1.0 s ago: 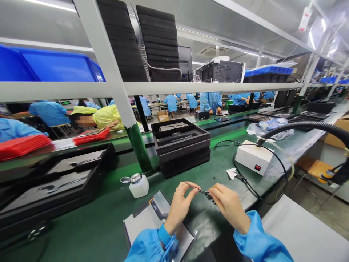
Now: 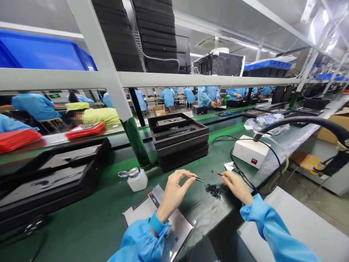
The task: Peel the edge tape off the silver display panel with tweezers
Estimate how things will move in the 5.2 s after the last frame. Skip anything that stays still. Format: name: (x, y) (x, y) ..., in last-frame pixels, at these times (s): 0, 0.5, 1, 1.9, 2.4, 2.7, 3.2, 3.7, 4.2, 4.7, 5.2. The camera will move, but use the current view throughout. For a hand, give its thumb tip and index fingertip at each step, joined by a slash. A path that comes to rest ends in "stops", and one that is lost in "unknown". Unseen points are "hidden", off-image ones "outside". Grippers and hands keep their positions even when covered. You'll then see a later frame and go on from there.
silver display panel with flex cable: (157, 222) (157, 222) (157, 222) (145, 238) (153, 233) (159, 231) (161, 229) (161, 228) (162, 228) stops
metal tweezers: (193, 177) (206, 173) (216, 207) (232, 226) outside (206, 259) (206, 259) (209, 245) (212, 237) (213, 237) (209, 256)
left hand: (193, 177)/(194, 178) (209, 171)/(206, 177) (141, 213)/(144, 215) (152, 254)/(158, 217) outside/(171, 255) outside/(183, 250) outside/(182, 251) outside/(182, 252) outside/(179, 261) outside outside/(182, 258)
right hand: (223, 176)/(221, 179) (210, 177)/(208, 182) (220, 220)/(213, 216) (232, 226)/(227, 219) outside outside (205, 258)/outside (209, 246)/(207, 251) (211, 237)/(212, 244) (213, 237)/(214, 244) (209, 257)/outside

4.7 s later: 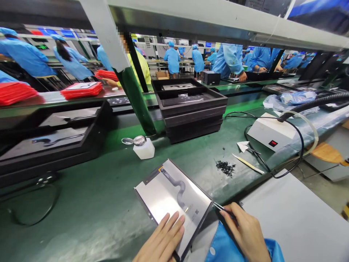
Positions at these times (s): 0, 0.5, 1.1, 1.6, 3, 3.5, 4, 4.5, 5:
silver display panel with flex cable: (174, 202) (177, 202) stops
metal tweezers: (223, 210) (218, 224) (219, 236) (217, 239) (217, 240) (216, 241) (216, 243) (218, 239) (217, 238)
left hand: (170, 245)/(185, 229) (183, 243)/(193, 224) (191, 232)/(198, 215) (190, 232)/(198, 215) (192, 232)/(198, 214) (191, 232)/(199, 214) stops
right hand: (225, 211)/(223, 215) (219, 227)/(216, 230) (220, 239)/(219, 244) (217, 243)/(218, 248) (218, 241)/(219, 251) (210, 237)/(221, 250) (212, 238)/(218, 251) (213, 239)/(220, 248) (216, 242)/(219, 250)

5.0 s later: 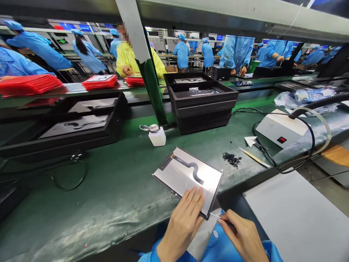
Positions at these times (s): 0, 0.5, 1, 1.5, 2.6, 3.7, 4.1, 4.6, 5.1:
metal tweezers: (220, 218) (219, 221) (220, 216) (220, 218) (221, 223) (217, 222) (218, 225) stops
left hand: (198, 210)/(207, 195) (199, 220)/(206, 205) (208, 221)/(210, 218) (209, 222)/(212, 218) (215, 218)/(218, 214) (213, 218)/(216, 217) (214, 217)/(215, 220) stops
right hand: (220, 220)/(222, 228) (216, 217)/(219, 227) (220, 219)/(219, 221) (220, 221)/(217, 224) (217, 215)/(221, 225) (220, 223)/(219, 234) (218, 227)/(224, 235) (217, 229)/(223, 235) (217, 228)/(221, 235)

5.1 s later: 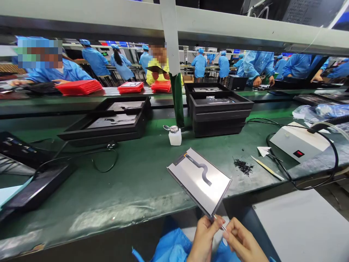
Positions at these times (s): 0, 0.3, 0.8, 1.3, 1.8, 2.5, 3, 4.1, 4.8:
silver display panel with flex cable: (199, 180) (199, 180) (199, 180) (198, 181) (199, 181) (197, 181) (198, 181) (198, 180) (209, 178)
metal tweezers: (224, 229) (225, 230) (223, 231) (222, 230) (220, 231) (220, 232) (223, 241) (218, 237) (244, 226)
left hand: (221, 218)/(222, 223) (220, 221)/(222, 220) (221, 221)/(221, 223) (220, 222)/(218, 225) (219, 221)/(218, 228) (217, 223)/(219, 225) (217, 225)/(218, 226) (199, 207)/(212, 214) (230, 207)/(237, 221)
right hand: (225, 227)/(228, 237) (226, 221)/(224, 236) (224, 224)/(223, 238) (223, 225)/(223, 238) (220, 226)/(221, 240) (219, 226)/(218, 243) (220, 225)/(216, 244) (220, 228)/(213, 247) (244, 221)/(240, 236)

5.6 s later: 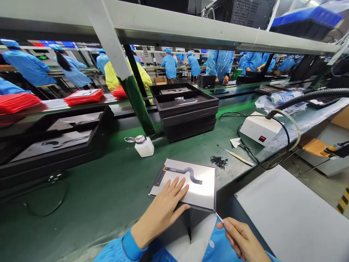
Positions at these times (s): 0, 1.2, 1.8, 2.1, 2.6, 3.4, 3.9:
silver display panel with flex cable: (185, 184) (179, 190) (177, 195) (176, 198) stops
metal tweezers: (224, 223) (223, 208) (224, 204) (226, 208) stops
left hand: (185, 204)/(190, 185) (184, 203)/(179, 174) (183, 201)/(176, 178) (229, 221)/(231, 222) (224, 202)/(226, 209) (221, 203)/(224, 207) (222, 203)/(224, 210)
right hand: (223, 218)/(220, 232) (222, 206)/(224, 218) (223, 201)/(226, 213) (225, 200)/(224, 213) (224, 205)/(223, 216) (225, 207)/(226, 222) (223, 209)/(224, 223)

